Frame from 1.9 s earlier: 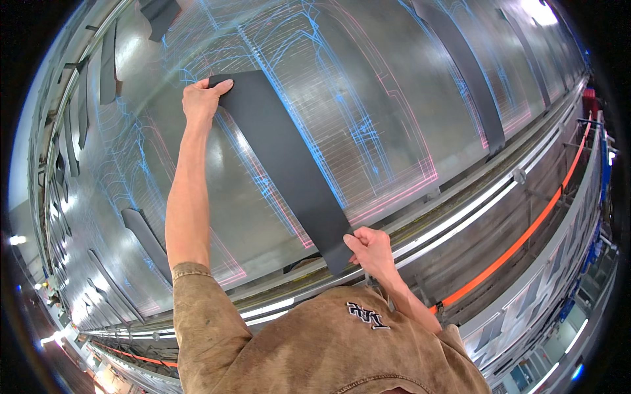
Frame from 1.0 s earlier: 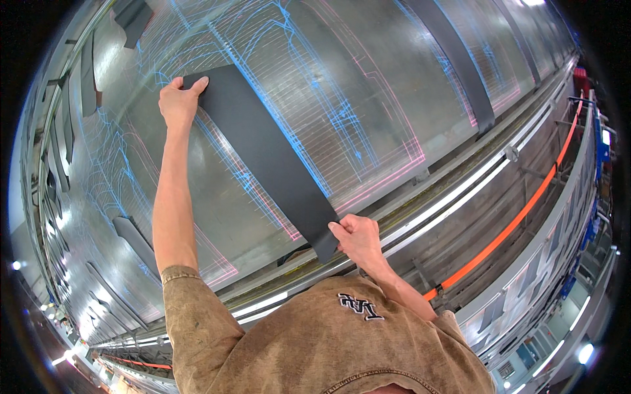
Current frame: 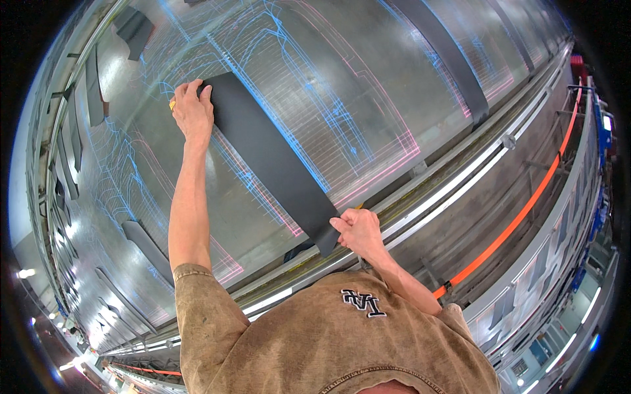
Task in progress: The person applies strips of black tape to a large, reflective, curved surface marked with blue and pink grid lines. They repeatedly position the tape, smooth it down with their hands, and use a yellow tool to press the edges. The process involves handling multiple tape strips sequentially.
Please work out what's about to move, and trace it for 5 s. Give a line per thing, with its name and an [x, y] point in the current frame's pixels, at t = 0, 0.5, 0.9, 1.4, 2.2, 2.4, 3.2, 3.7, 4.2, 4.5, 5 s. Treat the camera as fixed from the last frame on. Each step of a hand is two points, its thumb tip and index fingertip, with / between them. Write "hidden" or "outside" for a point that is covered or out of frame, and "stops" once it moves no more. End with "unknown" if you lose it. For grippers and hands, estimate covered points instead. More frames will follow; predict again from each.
black strip: [270, 160] [274, 160] [274, 162] [273, 158] [260, 142] [255, 147] [276, 143] stops
black strip: [149, 250] [149, 250] [149, 250] [149, 250] [149, 250] [149, 250] [176, 227] [162, 253] [173, 248] [167, 280] [180, 246]
left hand: [206, 86]/[199, 81] [208, 88]/[204, 77] [242, 104]/[229, 79] [255, 115]/[240, 85] [305, 212]/[311, 185] [309, 227]/[309, 191] [199, 277]/[193, 273] [183, 296]/[181, 294] [187, 279]/[194, 273] [137, 282]/[139, 275] [132, 229]/[131, 225]
right hand: [333, 220]/[341, 228] [334, 220]/[341, 230] [333, 219]/[340, 228] [331, 219]/[344, 227] [335, 209]/[344, 205] [330, 208]/[342, 201] [232, 314]/[238, 306] [198, 315]/[205, 311] [198, 311]/[201, 308] [170, 347]/[176, 346] [213, 308]/[216, 303]

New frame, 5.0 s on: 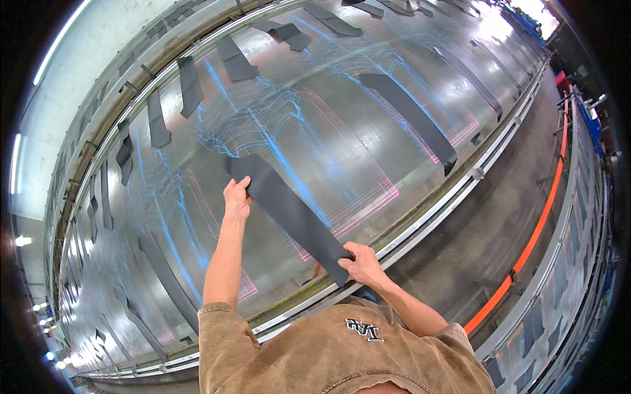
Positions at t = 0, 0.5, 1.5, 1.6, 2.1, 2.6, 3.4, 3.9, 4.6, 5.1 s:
black strip: [291, 214] [291, 203] [288, 204] [287, 205] [287, 207] [288, 206] [284, 206] [282, 206] [286, 201] [290, 200]
left hand: [247, 176]/[245, 174] [246, 151]/[244, 151] [246, 151]/[243, 153] [247, 152]/[243, 154] [246, 151]/[241, 154] [246, 150]/[238, 153] [248, 149]/[230, 152] [246, 149]/[228, 152] [247, 150]/[240, 154] [245, 146]/[235, 132]
right hand: [341, 262]/[344, 258] [339, 260]/[342, 259] [337, 252]/[342, 258] stops

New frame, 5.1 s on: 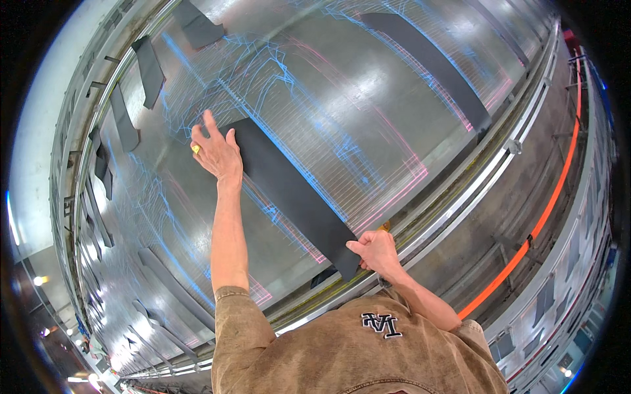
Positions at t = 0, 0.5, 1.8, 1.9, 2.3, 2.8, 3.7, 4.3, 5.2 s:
black strip: [291, 193] [294, 196] [282, 185] [285, 180] [294, 183] [301, 179] stops
black strip: [175, 287] [175, 287] [175, 287] [175, 287] [175, 287] [175, 287] [192, 286] [211, 288] [207, 275]
left hand: [224, 129]/[207, 116] [257, 141]/[247, 120] [331, 245]/[326, 214] [328, 238]/[326, 210] [330, 258]/[337, 228] [211, 320]/[197, 318] [226, 332]/[226, 330] [169, 257]/[169, 256] [156, 240]/[156, 240]
right hand: [350, 243]/[360, 254] [348, 243]/[358, 252] [359, 236]/[359, 234] [356, 236]/[360, 231] [379, 249]/[388, 239] [307, 328]/[310, 322] [213, 326]/[219, 320] [238, 345]/[241, 343] [239, 323]/[246, 322]

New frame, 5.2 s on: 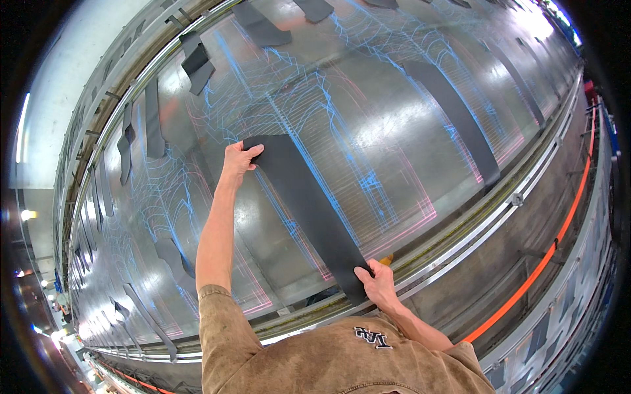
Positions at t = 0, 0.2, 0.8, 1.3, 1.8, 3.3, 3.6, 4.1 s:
left hand: [262, 146]/[260, 149] [263, 148]/[261, 149] [266, 145]/[261, 148] [264, 145]/[260, 148] [264, 144]/[257, 146] [261, 144]/[253, 146] [262, 144]/[254, 146] [272, 149]/[267, 131]

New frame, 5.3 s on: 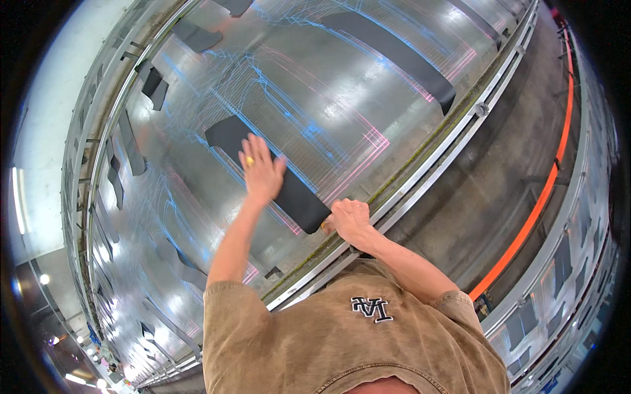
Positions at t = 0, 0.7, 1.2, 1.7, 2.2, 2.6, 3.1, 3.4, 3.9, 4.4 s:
black strip: [190, 272] [190, 272] [205, 272] [204, 287] [214, 285] [187, 289] [196, 269] stops
left hand: [281, 159]/[257, 140] [261, 269]/[250, 256] [241, 302]/[233, 299] [234, 309]/[238, 307] [174, 249]/[175, 248] [152, 262]/[154, 261] [161, 233]/[161, 232] stops
right hand: [330, 220]/[339, 217] [332, 233]/[340, 227] [251, 305]/[259, 295] [231, 304]/[234, 301] [247, 314]/[253, 314] [246, 320]/[253, 318] [237, 305]/[242, 303] [238, 306]/[246, 307] [239, 306]/[247, 310] [239, 307]/[251, 310]

